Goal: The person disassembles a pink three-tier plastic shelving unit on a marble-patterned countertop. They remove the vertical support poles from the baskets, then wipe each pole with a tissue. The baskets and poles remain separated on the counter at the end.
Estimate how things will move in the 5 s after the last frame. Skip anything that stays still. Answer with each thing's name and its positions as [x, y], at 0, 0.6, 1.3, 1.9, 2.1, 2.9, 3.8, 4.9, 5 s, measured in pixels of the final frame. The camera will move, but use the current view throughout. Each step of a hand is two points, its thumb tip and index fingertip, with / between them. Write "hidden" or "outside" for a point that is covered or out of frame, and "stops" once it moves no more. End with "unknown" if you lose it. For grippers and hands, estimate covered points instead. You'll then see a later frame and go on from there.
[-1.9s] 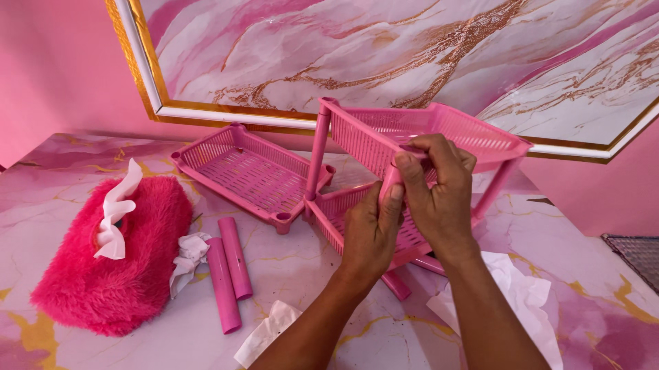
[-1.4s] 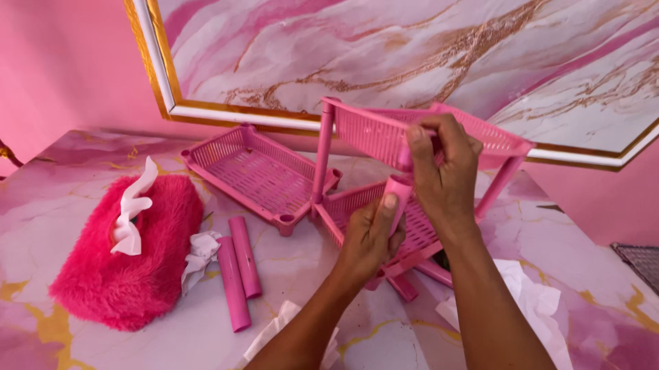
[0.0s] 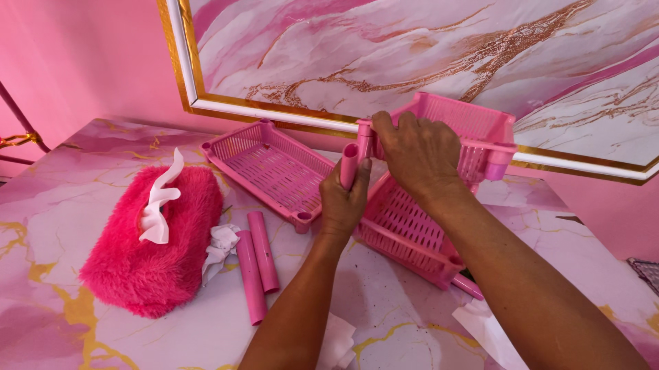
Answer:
pink plastic basket: [448, 139] [437, 130] [461, 132] [447, 132] [445, 130] [362, 138] [405, 137] [445, 143] [439, 146]
pink plastic basket: [412, 228] [415, 221] [457, 217] [455, 217] [469, 210] [449, 177] [447, 218] [417, 202] [413, 205]
pink plastic pole: [347, 177] [345, 181] [357, 230] [376, 277] stops
pink plastic pole: [364, 159] [359, 169] [409, 197] [402, 209] [393, 205] [361, 239] [393, 256] stops
pink plastic pole: hidden hidden hidden hidden hidden hidden [491, 123] [510, 207] [505, 218]
pink plastic pole: hidden hidden [390, 176] hidden hidden hidden [426, 171] hidden hidden
left hand: [368, 161]/[366, 170] [363, 174]/[359, 176] [361, 239]/[351, 217] [419, 165]/[383, 143] [417, 152]/[377, 139] [333, 135]/[332, 167] [367, 159]/[355, 157] [343, 211]/[333, 188] [341, 211]/[329, 190]
right hand: [385, 134]/[387, 123] [376, 154]/[371, 137] [395, 211]/[394, 202] [382, 217]/[391, 215] [377, 214]/[390, 204] [357, 253]/[376, 237] [475, 259]/[465, 215] [345, 211]/[343, 189] [346, 213]/[340, 190]

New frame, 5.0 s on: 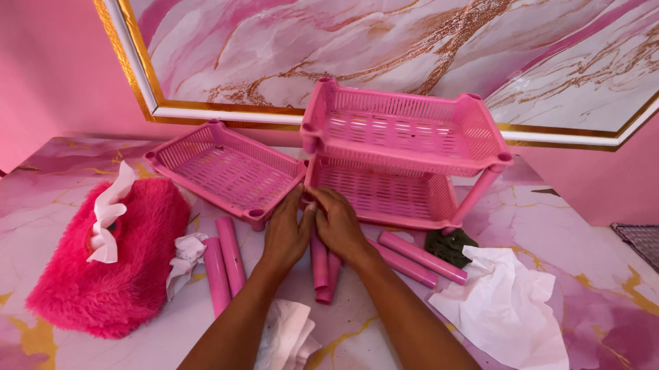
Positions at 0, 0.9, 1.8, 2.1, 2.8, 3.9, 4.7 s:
pink plastic basket: [404, 131] [393, 121] [388, 115] [373, 117] [391, 134] [378, 140] [407, 153]
pink plastic basket: [383, 193] [356, 189] [351, 186] [335, 184] [336, 183] [336, 183] [342, 191]
pink plastic pole: [475, 197] [444, 200] [431, 184] [416, 180] [402, 186] [384, 202] [396, 203]
pink plastic pole: hidden hidden [466, 160] [454, 176] [457, 183] [449, 185] [468, 201]
left hand: [312, 207]/[299, 186] [429, 264]/[411, 228] [391, 217]/[378, 183] [451, 155]/[402, 117] [431, 133]/[398, 128] [425, 132]/[401, 145] [441, 131]/[412, 147]
right hand: [316, 208]/[307, 185] [433, 189]/[438, 184] [411, 162]/[417, 176] [388, 183]/[390, 186] [383, 172]/[386, 164] [366, 187]/[368, 198] [378, 190]/[380, 198]

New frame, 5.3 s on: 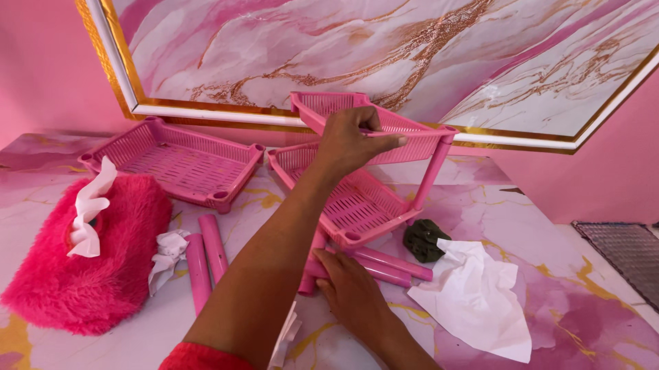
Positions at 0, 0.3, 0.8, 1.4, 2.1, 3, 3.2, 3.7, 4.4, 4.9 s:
pink plastic basket: [371, 125] [360, 123] [375, 126] [403, 149] [394, 130] [388, 112] [365, 147] [342, 160] [410, 176] [410, 176]
pink plastic basket: [348, 200] [342, 199] [358, 208] [394, 210] [395, 204] [382, 202] [386, 207] [388, 212] [387, 217] [377, 208]
pink plastic pole: [335, 273] [344, 285] stops
pink plastic pole: [429, 177] [423, 174] [405, 190] [365, 211] hidden [353, 203] [360, 208] [360, 207] [304, 177] [278, 159]
left hand: [405, 139]/[368, 139] [375, 144]/[345, 146] [365, 135]/[342, 131] [402, 160]/[353, 123] [382, 131]/[341, 120] [356, 125]/[320, 115] [342, 170]/[315, 146] [307, 177]/[283, 156] [339, 232]/[323, 212] [339, 249]/[323, 238]
right hand: [322, 284]/[321, 253] [418, 211]/[424, 204] [387, 190]/[391, 192] [329, 202]/[336, 193] [317, 175]/[334, 166] [338, 189]/[339, 189] [342, 199]/[343, 198] [340, 202]/[340, 207] [306, 153]/[312, 161] [281, 129]/[290, 127]

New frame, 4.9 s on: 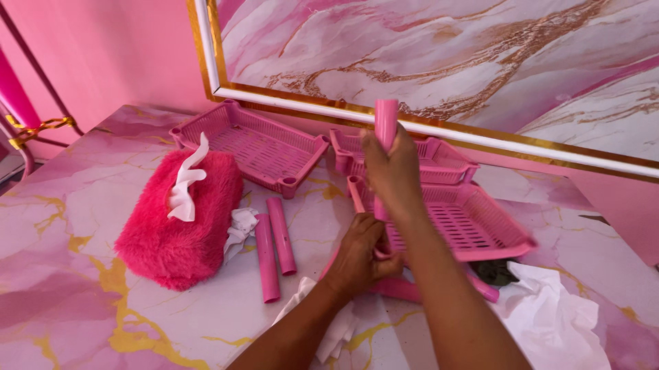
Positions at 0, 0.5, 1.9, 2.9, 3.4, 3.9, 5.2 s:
pink plastic basket: [445, 219] [442, 224] [420, 227] [477, 173] stops
pink plastic basket: [252, 147] [252, 147] [252, 147] [252, 147] [252, 147] [293, 140] [318, 146]
pink plastic pole: [396, 289] [396, 289] [396, 289] [396, 289] [396, 289] [396, 289] [406, 239]
pink plastic pole: [384, 159] [305, 207] [315, 216] stops
left hand: [398, 254]/[383, 241] [409, 265]/[392, 246] [357, 246]/[361, 234] [438, 185]/[440, 176] [335, 182]/[320, 138] [329, 170]/[331, 162] [392, 248]/[394, 235]
right hand: [361, 126]/[368, 125] [306, 212]/[295, 192] [472, 186]/[474, 184] [458, 233]/[460, 221] [427, 228]/[437, 196] [413, 229]/[411, 213] [493, 267]/[495, 249]

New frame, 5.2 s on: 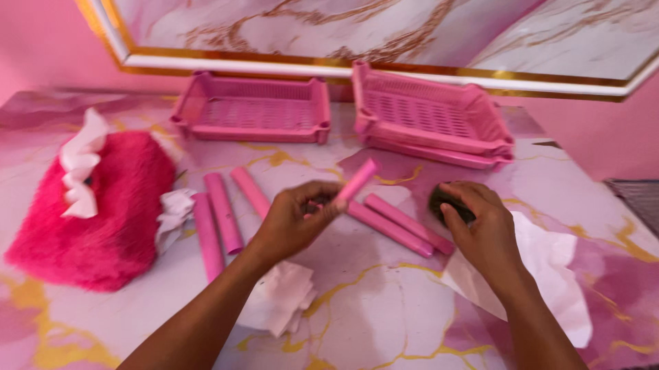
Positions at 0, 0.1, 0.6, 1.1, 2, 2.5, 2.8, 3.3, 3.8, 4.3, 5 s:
pink plastic pole: [345, 195] [313, 182] [273, 190] [302, 211] [312, 221] [300, 219] [308, 233] [311, 232] [307, 226] [322, 215] [332, 228]
small white tissue: [278, 298] [278, 298] [297, 269] [304, 179] [330, 160] [356, 170] [325, 190] [341, 173] [356, 175] [340, 187] [356, 188]
left hand: [340, 206]/[344, 193] [315, 179]/[320, 171] [262, 172]/[278, 175] [286, 187]/[311, 183] [298, 201]/[315, 183] [295, 196]/[312, 185] [304, 200]/[324, 219] [304, 202]/[325, 225] [295, 196]/[315, 186] [320, 217]/[322, 184] [329, 228]/[341, 205]
right hand: [448, 209]/[448, 190] [391, 233]/[383, 218] [311, 275]/[299, 262] [306, 189]/[303, 176] [326, 172]/[327, 168] [358, 174]/[358, 176] [323, 193]/[327, 190] [336, 179]/[341, 178] [359, 164]/[358, 169] [342, 183]/[330, 189] [358, 174]/[345, 183]

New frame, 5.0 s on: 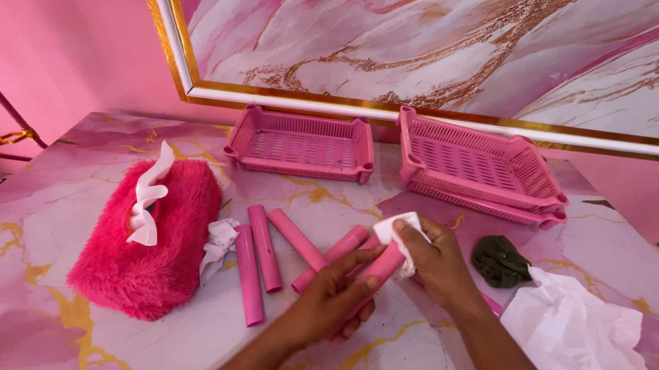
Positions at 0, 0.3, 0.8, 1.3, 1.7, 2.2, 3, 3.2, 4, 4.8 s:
pink plastic pole: [373, 277] [368, 275] [388, 252] [364, 251] [373, 255] [366, 265] [360, 266] [364, 272] [350, 261] [345, 261]
small white tissue: [399, 236] [415, 226] [385, 238] [384, 256] [411, 258] [443, 217] [370, 248] [400, 216] [422, 224] [345, 250]
left hand: [374, 280]/[384, 254] [363, 267]/[372, 264] [366, 272]/[360, 257] [336, 246]/[332, 233] [335, 258]/[329, 248] [365, 276]/[360, 295] [349, 257]/[365, 291] [353, 258]/[366, 297] [338, 242]/[363, 255] [333, 242]/[356, 239]
right hand: [405, 224]/[390, 231] [432, 208]/[413, 214] [386, 233]/[369, 235] [372, 266]/[367, 239] [393, 264]/[394, 255] [442, 211]/[427, 222] [370, 244]/[349, 248] [416, 208]/[383, 213] [437, 218]/[404, 206] [359, 255]/[352, 238]

